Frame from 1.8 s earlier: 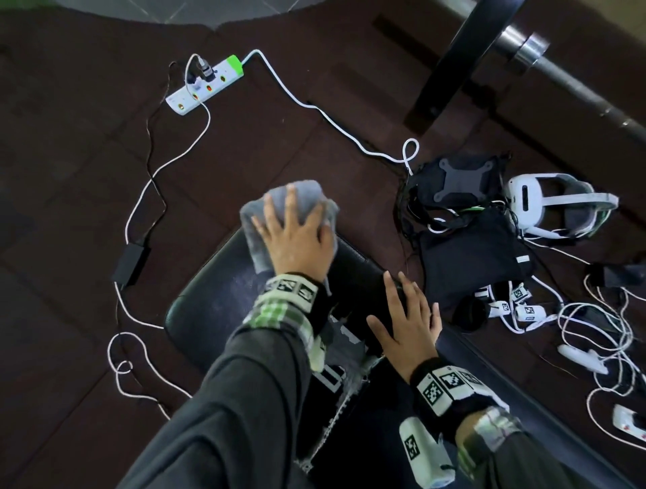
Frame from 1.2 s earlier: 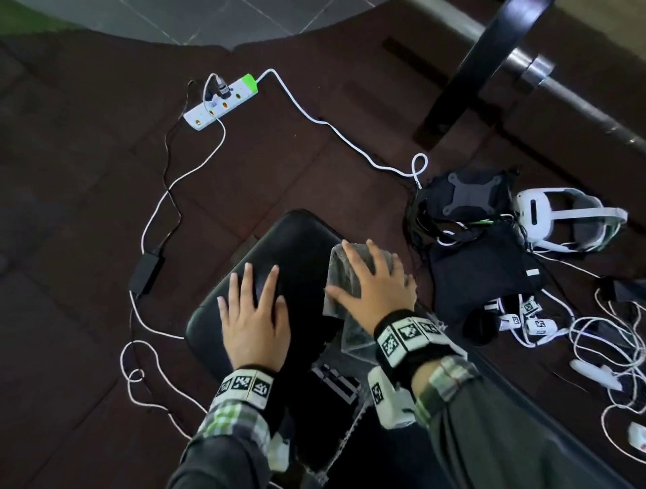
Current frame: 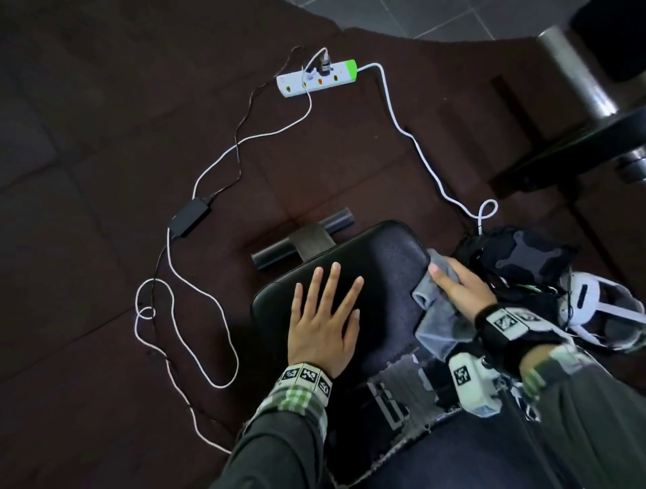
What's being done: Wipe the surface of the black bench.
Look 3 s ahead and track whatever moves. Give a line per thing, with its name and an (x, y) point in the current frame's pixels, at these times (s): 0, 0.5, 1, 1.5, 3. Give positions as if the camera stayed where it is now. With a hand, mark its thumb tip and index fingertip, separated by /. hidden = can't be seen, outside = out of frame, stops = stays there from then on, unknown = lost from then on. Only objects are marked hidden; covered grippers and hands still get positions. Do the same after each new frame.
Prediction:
gray cleaning rag: (438, 308) (395, 261) (405, 250) (368, 253) (326, 416)
left hand: (355, 313)/(356, 278) (356, 270)/(347, 236) (424, 260)/(409, 233) (387, 247)/(376, 220) (347, 401)/(299, 380)
right hand: (428, 265)/(427, 253) (390, 243)/(375, 211) (435, 318)/(452, 289) (435, 316)/(451, 287) (437, 342)/(465, 303)

